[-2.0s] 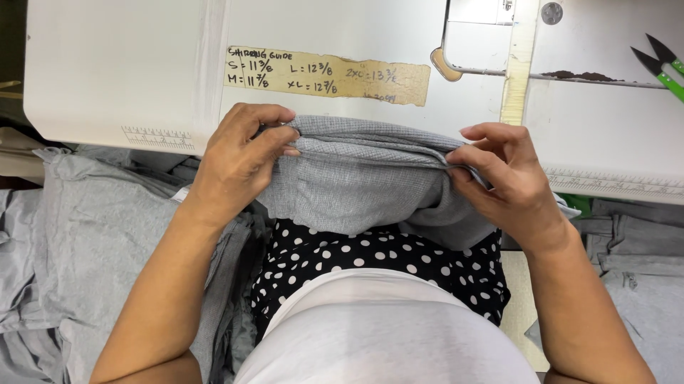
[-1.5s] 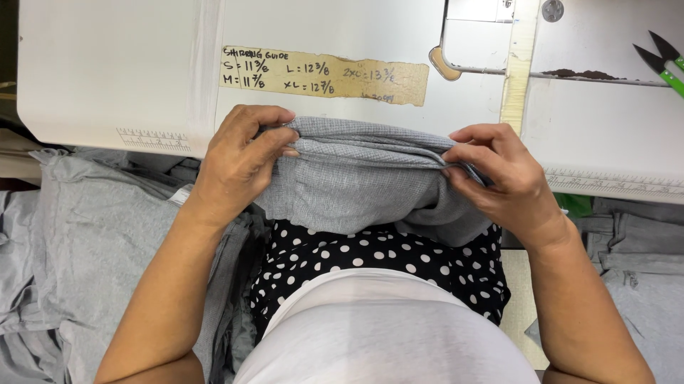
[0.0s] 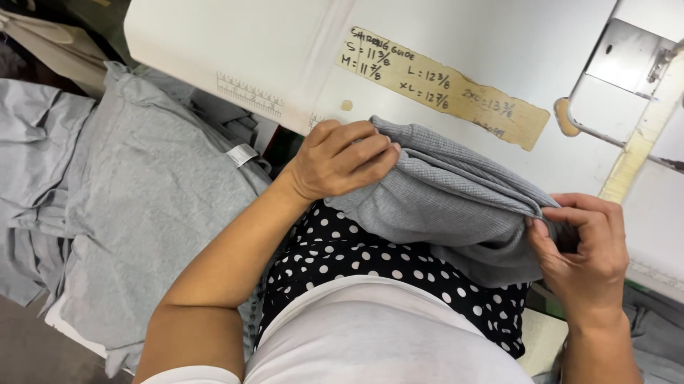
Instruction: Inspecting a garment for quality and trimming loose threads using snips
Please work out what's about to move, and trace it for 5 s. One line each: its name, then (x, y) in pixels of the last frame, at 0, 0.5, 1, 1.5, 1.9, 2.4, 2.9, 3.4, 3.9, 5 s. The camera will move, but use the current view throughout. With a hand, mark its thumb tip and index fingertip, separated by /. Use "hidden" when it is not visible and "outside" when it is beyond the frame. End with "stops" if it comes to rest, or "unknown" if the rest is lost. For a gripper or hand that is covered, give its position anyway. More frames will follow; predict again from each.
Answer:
grey shorts with ribbed waistband: (449, 205) (448, 207) (412, 193) (404, 195) (417, 207) (421, 205) (421, 202) (422, 200) (423, 201) (442, 190)
left hand: (393, 140)/(396, 150) (396, 143)/(399, 151) (403, 152)/(408, 153) (396, 157)/(404, 164) (414, 194)/(411, 190) (425, 192)/(428, 173) (418, 191)/(420, 156) (418, 190)/(430, 148) (418, 187)/(435, 159) (409, 162)/(408, 144)
right hand: (539, 215)/(552, 214) (528, 224)/(527, 203) (422, 155)/(434, 129) (420, 157)/(422, 144) (424, 173)/(417, 163) (430, 186)/(426, 175) (438, 188)/(431, 178) (440, 184)/(434, 176) (441, 182)/(435, 172) (484, 224)/(499, 207)

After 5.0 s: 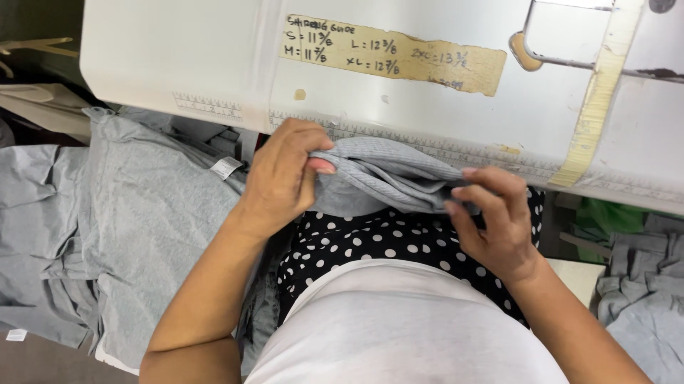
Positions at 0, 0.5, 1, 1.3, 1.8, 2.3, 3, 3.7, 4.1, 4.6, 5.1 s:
grey shorts with ribbed waistband: (385, 179) (365, 168) (360, 169) (349, 168) (370, 175) (365, 169) (365, 186) (333, 170) (349, 172) (359, 174) (362, 177)
left hand: (336, 162)/(332, 142) (305, 160)/(295, 136) (301, 166)/(288, 145) (292, 163)/(277, 141) (260, 138)/(262, 130) (263, 128)/(268, 126) (246, 133)/(253, 137) (252, 129)/(252, 129) (252, 141)/(252, 133) (242, 143)/(246, 137) (246, 148)/(245, 136)
right hand: (443, 202)/(454, 181) (417, 195)/(423, 177) (422, 179)/(425, 168) (410, 174)/(412, 165) (464, 195)/(467, 183) (455, 204)/(461, 175) (458, 188)/(466, 165) (423, 201)/(431, 186) (441, 206)/(456, 189) (455, 206)/(489, 206) (455, 210)/(475, 185)

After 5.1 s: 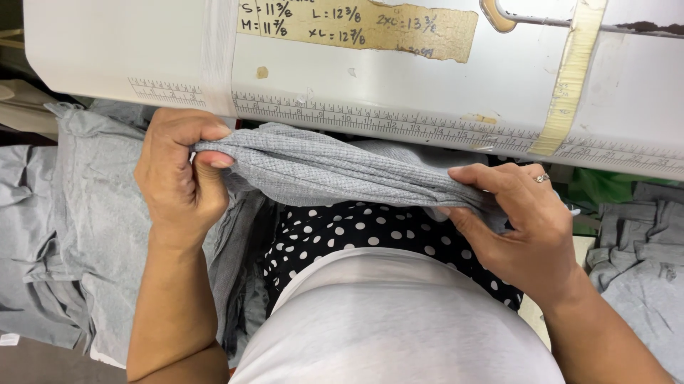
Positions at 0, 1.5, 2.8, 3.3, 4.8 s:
grey shorts with ribbed waistband: (342, 171) (399, 186) (388, 188) (451, 183) (367, 159)
left hand: (216, 145)/(217, 133) (297, 190)/(266, 175) (313, 191)/(296, 88) (349, 162)/(382, 157) (110, 217)/(158, 230)
right hand: (442, 201)/(461, 175) (504, 169)/(508, 154) (490, 189)/(489, 211) (541, 178)/(538, 107) (605, 115)/(598, 123)

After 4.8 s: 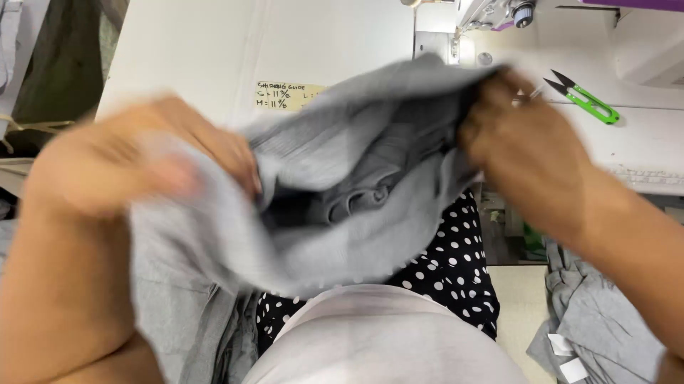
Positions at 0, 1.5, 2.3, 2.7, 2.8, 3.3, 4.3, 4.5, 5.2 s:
grey shorts with ribbed waistband: (331, 187) (363, 171) (335, 183) (338, 186) (341, 185) (366, 189) (353, 185) (317, 226) (377, 206)
left hand: (206, 172)/(198, 219) (382, 137)/(377, 131) (305, 123)/(313, 132) (304, 122)/(304, 136) (310, 125)/(307, 138) (355, 176)/(352, 149) (241, 188)/(241, 199) (305, 209)/(301, 211) (240, 165)/(287, 162)
right hand: (483, 164)/(482, 170) (415, 90)/(406, 84) (376, 119)/(358, 108) (409, 127)/(396, 133) (412, 128)/(400, 134) (415, 132)/(410, 130) (481, 104)/(475, 114) (366, 203)/(350, 148) (528, 175)/(468, 157)

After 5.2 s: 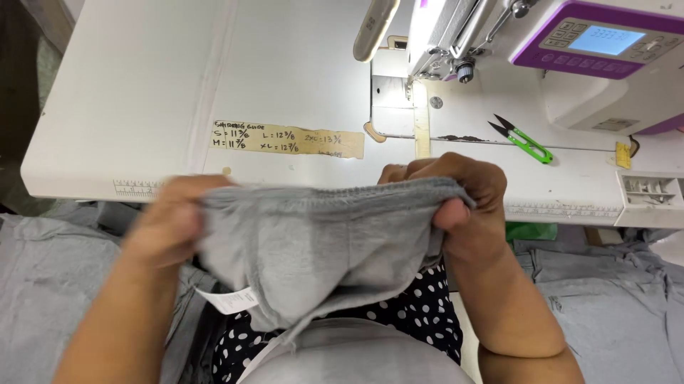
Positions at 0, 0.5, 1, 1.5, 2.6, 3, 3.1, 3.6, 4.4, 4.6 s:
grey shorts with ribbed waistband: (331, 247) (303, 229) (311, 230) (304, 236) (309, 257) (325, 248) (324, 246) (311, 245) (322, 249) (321, 248)
left hand: (202, 215)/(249, 210) (237, 204)/(241, 195) (247, 203)/(252, 203) (240, 204)/(244, 204) (313, 223)/(322, 229) (316, 230)/(316, 216) (312, 232)/(312, 217) (287, 220)/(284, 213) (293, 230)/(295, 224) (293, 230)/(288, 226)
right hand: (445, 217)/(404, 201) (387, 167)/(379, 166) (397, 171)/(393, 175) (393, 187)/(388, 181) (359, 194)/(351, 189) (355, 187)/(351, 182) (356, 186)/(350, 181) (348, 205)/(345, 192) (373, 220)/(368, 215) (374, 219)/(371, 222)

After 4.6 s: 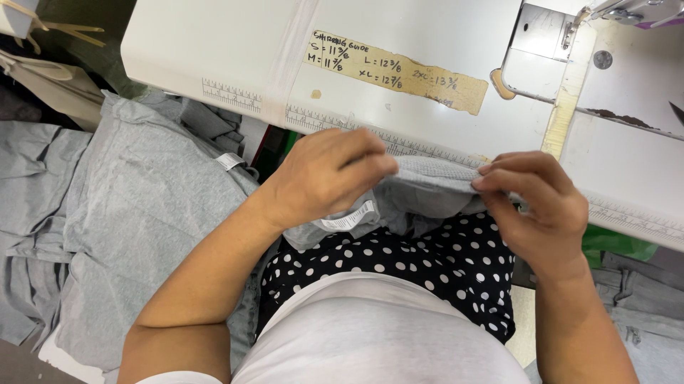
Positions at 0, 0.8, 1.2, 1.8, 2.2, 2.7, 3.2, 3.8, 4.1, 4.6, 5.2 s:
grey shorts with ribbed waistband: (411, 196) (407, 194) (402, 200) (399, 201) (397, 201) (270, 105) outside (333, 32) (343, 39) (346, 22) (342, 28)
green thread snips: (679, 114) (679, 114) (679, 114) (679, 114) (679, 114) (679, 114) (679, 114) outside (653, 146) outside outside
left hand: (389, 168)/(385, 162) (378, 187)/(362, 203) (377, 175)/(371, 170) (381, 167)/(376, 173) (382, 170)/(373, 177) (294, 97)/(298, 74) (460, 14)/(456, 41) (449, 93)/(456, 88) (496, 96)/(497, 110) (522, 96)/(521, 99) (517, 98)/(515, 104)
right hand: (482, 180)/(481, 184) (466, 199)/(466, 203) (468, 187)/(470, 177) (469, 181)/(467, 174) (471, 170)/(459, 170) (460, 188)/(462, 140) (602, 154)/(607, 135) outside (532, 139)/(551, 87) (554, 121)/(590, 100) (558, 125)/(580, 106)

